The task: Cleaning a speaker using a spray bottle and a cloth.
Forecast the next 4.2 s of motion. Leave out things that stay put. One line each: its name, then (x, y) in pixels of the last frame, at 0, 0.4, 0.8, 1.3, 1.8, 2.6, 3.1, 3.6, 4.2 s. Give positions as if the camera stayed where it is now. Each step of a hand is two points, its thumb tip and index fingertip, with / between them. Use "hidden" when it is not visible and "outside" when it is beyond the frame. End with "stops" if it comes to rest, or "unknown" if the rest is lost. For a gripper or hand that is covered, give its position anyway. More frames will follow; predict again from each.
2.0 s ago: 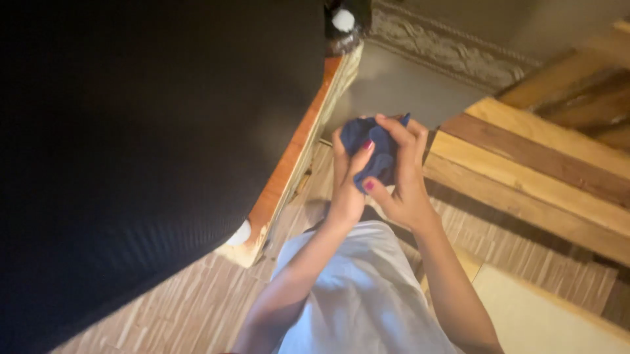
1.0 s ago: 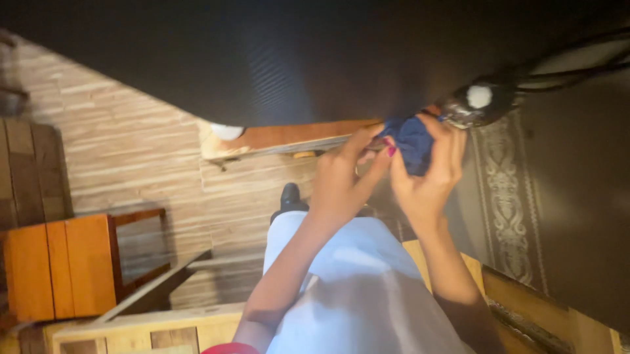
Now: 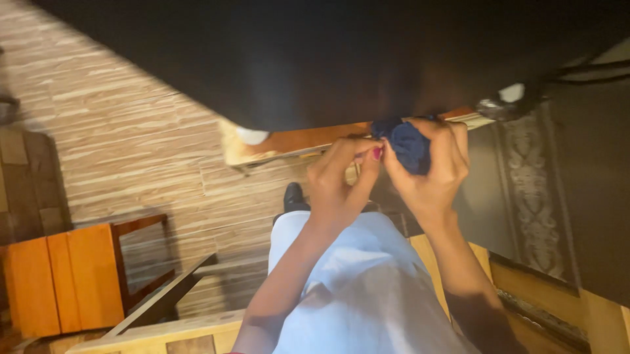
dark blue cloth: (406, 145) (460, 136) (408, 154) (262, 182) (146, 177) outside outside outside outside
left hand: (375, 153)/(375, 143) (430, 148)/(432, 139) (369, 149)/(365, 135) (233, 180)/(233, 161) (131, 175)/(135, 150) outside outside outside outside
right hand: (386, 140)/(411, 125) (438, 131)/(469, 115) (383, 145)/(414, 125) (240, 171)/(277, 158) (124, 174)/(127, 158) outside outside outside outside

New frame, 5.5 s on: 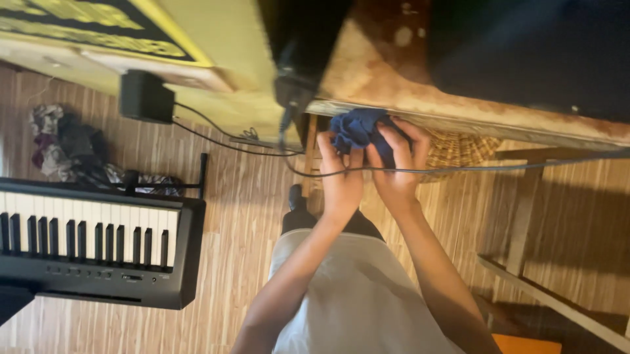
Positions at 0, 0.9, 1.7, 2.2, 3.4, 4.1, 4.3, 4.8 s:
dark blue cloth: (362, 134) (524, 162) (532, 145) (485, 130) (477, 133) (423, 172) (382, 204) (314, 235)
left hand: (358, 146)/(339, 133) (514, 184)/(498, 158) (519, 180)/(542, 162) (490, 160)/(493, 131) (468, 159)/(473, 138) (440, 196)/(425, 184) (408, 206)/(392, 202) (330, 226)/(314, 225)
right hand: (370, 144)/(382, 128) (519, 182)/(568, 148) (509, 157)/(546, 129) (472, 145)/(497, 119) (461, 146)/(485, 124) (424, 187)/(430, 168) (397, 201)/(396, 184) (326, 221)/(310, 206)

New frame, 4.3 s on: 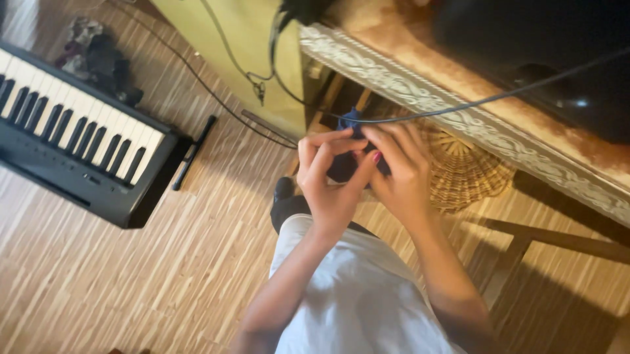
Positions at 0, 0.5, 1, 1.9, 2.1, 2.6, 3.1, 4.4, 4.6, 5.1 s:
dark blue cloth: (348, 146) (272, 149) (252, 105) (302, 66) (305, 66) (275, 80) (306, 87) (343, 87) (343, 82) (340, 59)
small black device with blue display and keypad: (307, 9) (307, 9) (307, 9) (307, 9) (307, 9) (307, 9) (307, 9) outside outside outside
left hand: (373, 157)/(358, 142) (291, 146)/(274, 135) (266, 96)/(240, 44) (313, 59)/(314, 20) (314, 60)/(316, 22) (287, 76)/(295, 31) (314, 78)/(321, 40) (331, 20)/outside (329, 17)/outside (328, 14)/outside
right hand: (364, 153)/(368, 127) (288, 143)/(277, 114) (257, 98)/(278, 44) (301, 53)/outside (305, 53)/outside (283, 75)/(306, 21) (303, 79)/(330, 20) (348, 55)/(373, 15) (343, 49)/(368, 16) (335, 37)/outside

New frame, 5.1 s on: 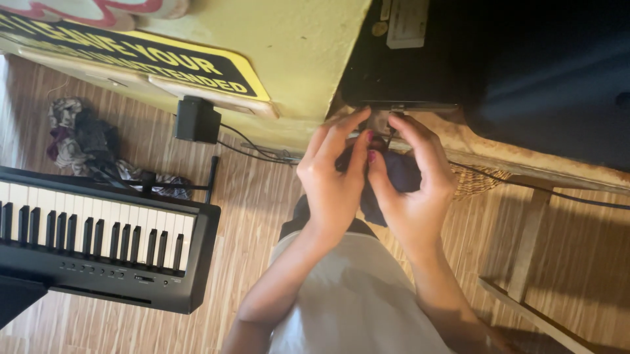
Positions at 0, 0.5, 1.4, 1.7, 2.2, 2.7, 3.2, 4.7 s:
small black device with blue display and keypad: (404, 54) (395, 53) (380, 61) (369, 64) (368, 64) (370, 65) (373, 68) (377, 70)
left hand: (363, 132)/(363, 109) (367, 146)/(363, 119) (353, 152)/(356, 128) (348, 148)/(353, 128) (349, 146)/(350, 122) (350, 146)/(353, 124) (352, 144)/(353, 122) (358, 148)/(356, 122)
right hand: (377, 153)/(398, 119) (369, 161)/(398, 116) (366, 166)/(390, 116) (365, 164)/(386, 114) (368, 163)/(387, 113) (369, 163)/(387, 115) (367, 159)/(394, 121) (375, 166)/(409, 123)

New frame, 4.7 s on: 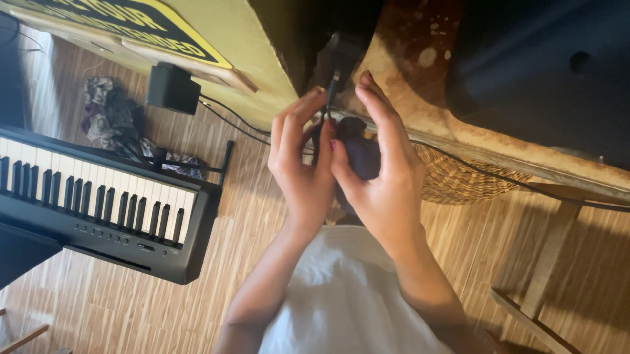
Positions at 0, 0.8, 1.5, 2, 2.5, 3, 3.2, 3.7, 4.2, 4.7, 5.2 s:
dark blue cloth: (356, 157) (353, 165) (354, 169) (352, 162) (349, 153) (349, 154) (351, 153) (352, 169) (346, 166) (353, 162) (358, 160)
small black device with blue display and keypad: (345, 39) (343, 46) (343, 48) (335, 39) (330, 30) (333, 32) (337, 29) (334, 36) (331, 36) (334, 37) (343, 40)
left hand: (325, 124)/(319, 94) (323, 130)/(320, 103) (320, 129)/(315, 112) (329, 98)/(314, 84) (323, 91)/(309, 78) (325, 93)/(309, 79) (329, 94)/(313, 79) (327, 107)/(306, 92) (321, 107)/(311, 83) (329, 107)/(318, 83) (339, 106)/(324, 88)
right hand: (336, 142)/(364, 94) (335, 151)/(361, 103) (342, 153)/(366, 95) (346, 130)/(358, 72) (342, 128)/(348, 68) (340, 130)/(348, 70) (341, 130)/(352, 68) (342, 145)/(358, 86) (332, 141)/(353, 67) (340, 140)/(360, 67) (343, 139)/(369, 69)

